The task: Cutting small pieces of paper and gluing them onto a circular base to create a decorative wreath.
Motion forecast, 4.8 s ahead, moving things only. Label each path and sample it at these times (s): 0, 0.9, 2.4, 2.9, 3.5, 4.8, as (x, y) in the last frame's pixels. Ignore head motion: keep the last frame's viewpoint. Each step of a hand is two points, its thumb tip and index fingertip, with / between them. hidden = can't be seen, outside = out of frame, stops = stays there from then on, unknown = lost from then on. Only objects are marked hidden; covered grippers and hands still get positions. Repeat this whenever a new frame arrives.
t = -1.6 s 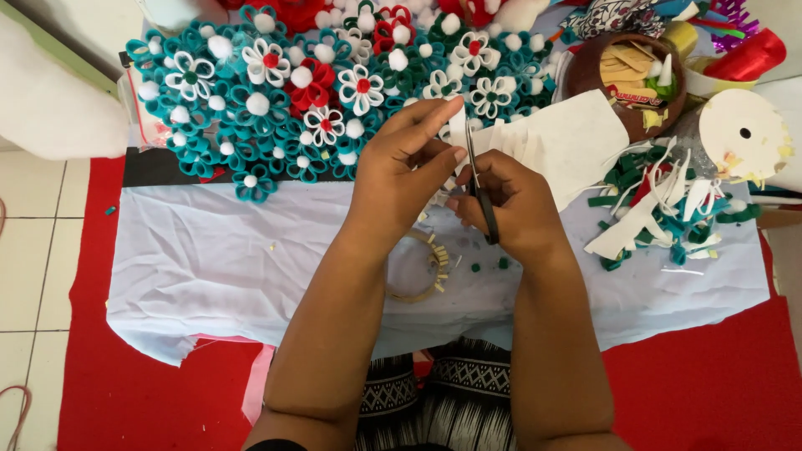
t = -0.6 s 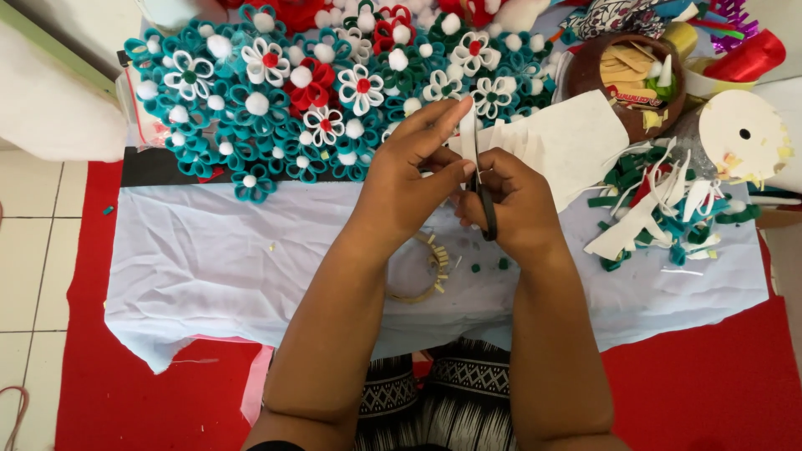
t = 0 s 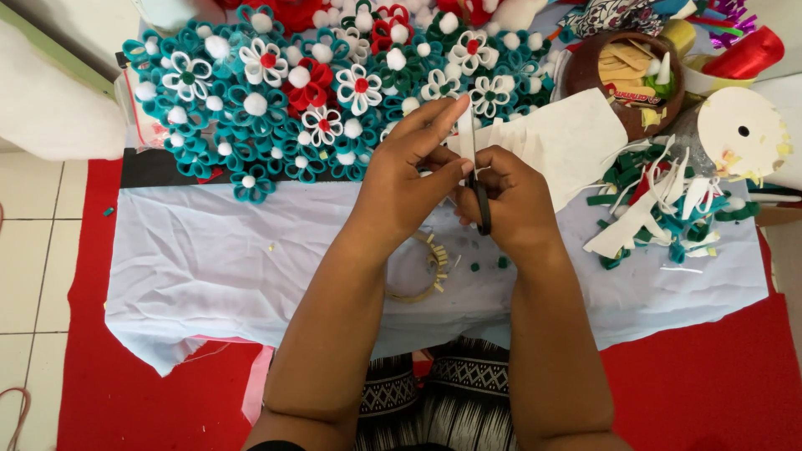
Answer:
black-handled scissors: (476, 183) (484, 183) (489, 187) (488, 185) (581, 155) (566, 148)
white felt strip: (465, 135) (474, 141) (477, 144) (476, 143) (465, 133) (501, 171)
left hand: (467, 164)/(464, 96) (472, 169)/(474, 104) (470, 157)/(467, 92) (469, 157)/(467, 92) (460, 155)/(465, 103) (448, 153)/(461, 123)
right hand: (454, 190)/(460, 178) (466, 185)/(470, 178) (472, 200)/(480, 185) (471, 198)/(480, 184) (538, 150)/(570, 132) (534, 158)/(554, 142)

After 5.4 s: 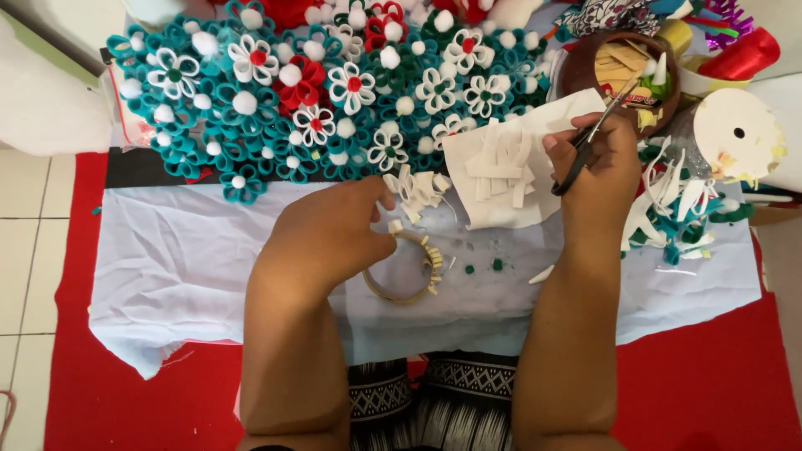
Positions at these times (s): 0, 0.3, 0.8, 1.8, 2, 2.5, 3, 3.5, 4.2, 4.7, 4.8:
black-handled scissors: (586, 142) (601, 153) (566, 179) (560, 188) stops
tape ring with yellow tabs: (402, 267) (402, 267) (371, 249) (371, 239) (371, 239) (371, 239) (368, 239) (374, 254) (384, 259) stops
left hand: (390, 236)/(386, 208) (378, 226)/(392, 213) (349, 217)/(386, 222) (375, 168)/(403, 157) (372, 162)/(395, 143) (372, 147)/(393, 129) (370, 149)/(394, 131) (417, 145)/(441, 136) (425, 159)/(456, 148) (412, 137)/(437, 122) (424, 140)/(436, 123)
right hand: (542, 131)/(574, 125) (551, 155)/(610, 117) (600, 169)/(605, 150) (461, 207)/(454, 201) (460, 210)/(444, 206) (415, 216)/(410, 218) (412, 223)/(410, 222) (401, 227)/(400, 227) (495, 170)/(506, 146) (498, 178)/(504, 138) (491, 180)/(524, 142)

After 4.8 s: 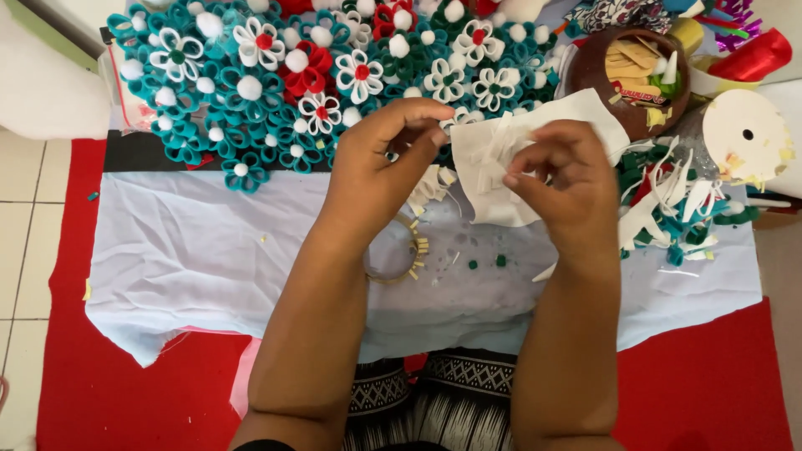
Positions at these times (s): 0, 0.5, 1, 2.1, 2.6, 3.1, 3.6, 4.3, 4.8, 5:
white felt strip: (506, 173) (470, 187) (466, 156) (467, 147) (472, 149) (467, 147) (444, 143) (451, 154) (453, 156) (457, 151)
left hand: (440, 134)/(453, 117) (471, 175)/(472, 142) (459, 155)/(462, 139) (458, 152)/(467, 131) (458, 149)/(467, 138) (458, 150)/(471, 135) (449, 147)/(456, 109) (453, 159)/(461, 112) (458, 159)/(467, 114) (463, 153)/(470, 110)
right hand: (503, 177)/(538, 139) (466, 169)/(507, 138) (492, 154)/(511, 124) (479, 146)/(514, 122) (489, 145)/(510, 122) (476, 148)/(503, 117) (482, 153)/(480, 150) (472, 152)/(470, 158) (472, 150)/(473, 140) (466, 155)/(467, 139)

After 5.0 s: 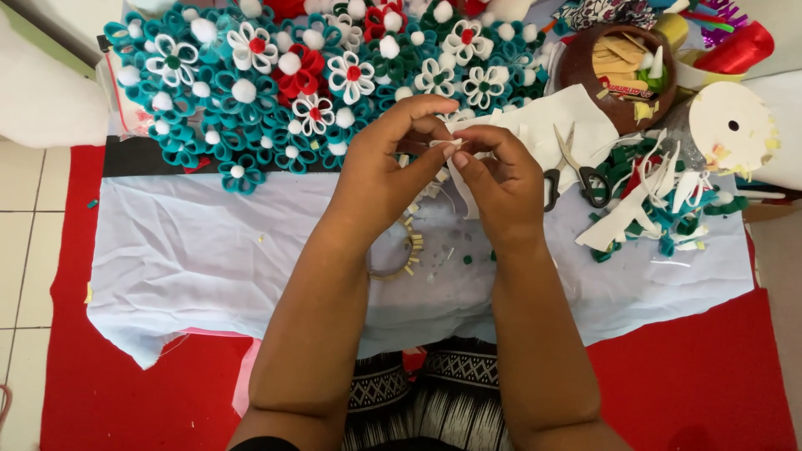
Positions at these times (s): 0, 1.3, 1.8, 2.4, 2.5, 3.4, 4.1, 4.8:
white felt strip: (447, 145) (445, 141) (439, 135) (454, 143) (453, 144) (460, 150) stops
left hand: (454, 147)/(459, 104) (442, 137)/(454, 136) (440, 132)/(448, 131) (448, 138)/(456, 136) (448, 137)/(459, 135) (458, 149)/(465, 139) (454, 147)/(473, 143) (451, 145)/(467, 144)
right hand: (457, 149)/(458, 134) (489, 135)/(476, 138) (601, 135)/(554, 161) (470, 144)/(461, 140) (469, 143)/(460, 143) (482, 149)/(475, 149) (477, 152)/(470, 155) (471, 150)/(466, 150)

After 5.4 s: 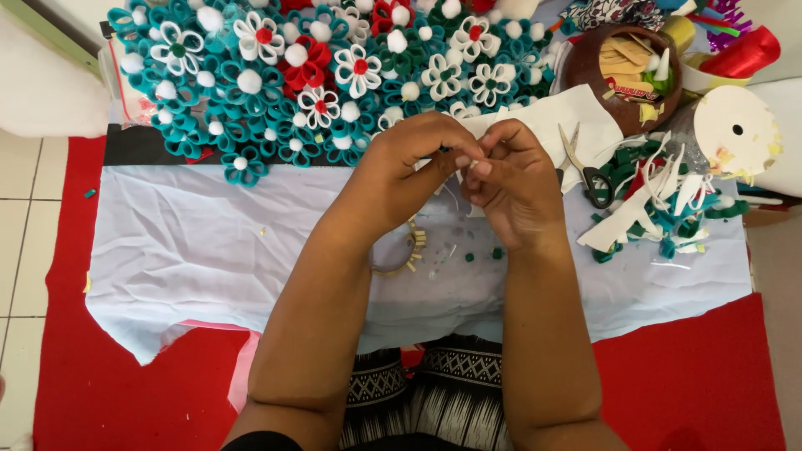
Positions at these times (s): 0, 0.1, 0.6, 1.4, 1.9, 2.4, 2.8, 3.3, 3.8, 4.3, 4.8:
white felt strip: (472, 163) (475, 157) (471, 144) (469, 147) (464, 138) (429, 166) (403, 172) (414, 175) hidden hidden hidden
left hand: (465, 150)/(483, 156) (463, 146)/(480, 147) (460, 134)/(477, 132) (460, 138)/(480, 137) (461, 139)/(475, 117) (409, 102)/(423, 86) (375, 91)/(389, 81) (386, 92)/(408, 88) (392, 105)/(420, 97) (404, 109)/(433, 102) (406, 110)/(432, 104)
right hand: (474, 163)/(487, 146) (487, 152)/(498, 144) (474, 141)/(482, 137) (478, 137)/(478, 138) (473, 142)/(478, 134) (439, 160)/(439, 158) (411, 178)/(412, 181) (411, 183)/(411, 172) (429, 207)/(424, 207) (414, 216)/(415, 221) (523, 132)/(546, 111)

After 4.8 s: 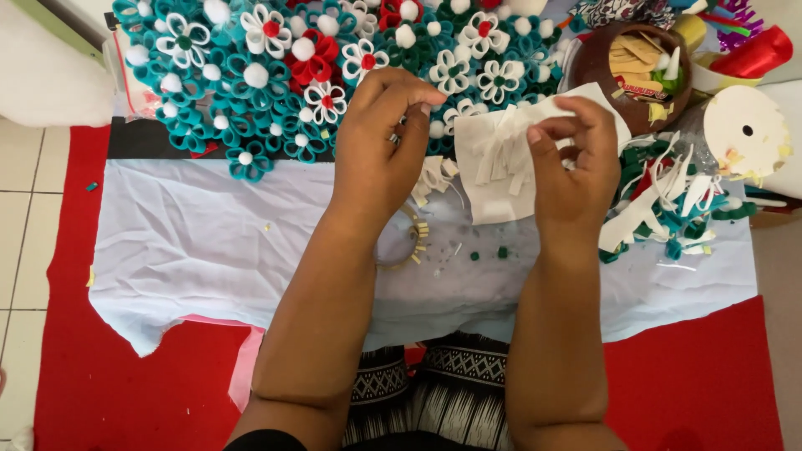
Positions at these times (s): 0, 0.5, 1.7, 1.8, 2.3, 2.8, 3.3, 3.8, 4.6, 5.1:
white felt strip: (526, 135) (543, 136) (497, 169) (493, 160) (488, 146) (480, 143) (470, 135) (466, 131) (484, 144) (470, 151)
left hand: (416, 104)/(443, 99) (444, 120)/(467, 106) (489, 172)/(503, 160) (485, 166)/(498, 154) (479, 151)/(487, 134) (480, 155)/(487, 126) (474, 143)/(470, 132) (474, 140)/(472, 126) (473, 151)/(472, 144) (469, 162)/(472, 153)
right hand: (533, 129)/(558, 107) (570, 119)/(625, 97) (496, 154)/(532, 126) (500, 148)/(539, 125) (499, 148)/(543, 122) (495, 150)/(528, 123) (466, 156)/(511, 120) (463, 150)/(511, 117) (490, 142)/(533, 112) (483, 147)/(521, 117)

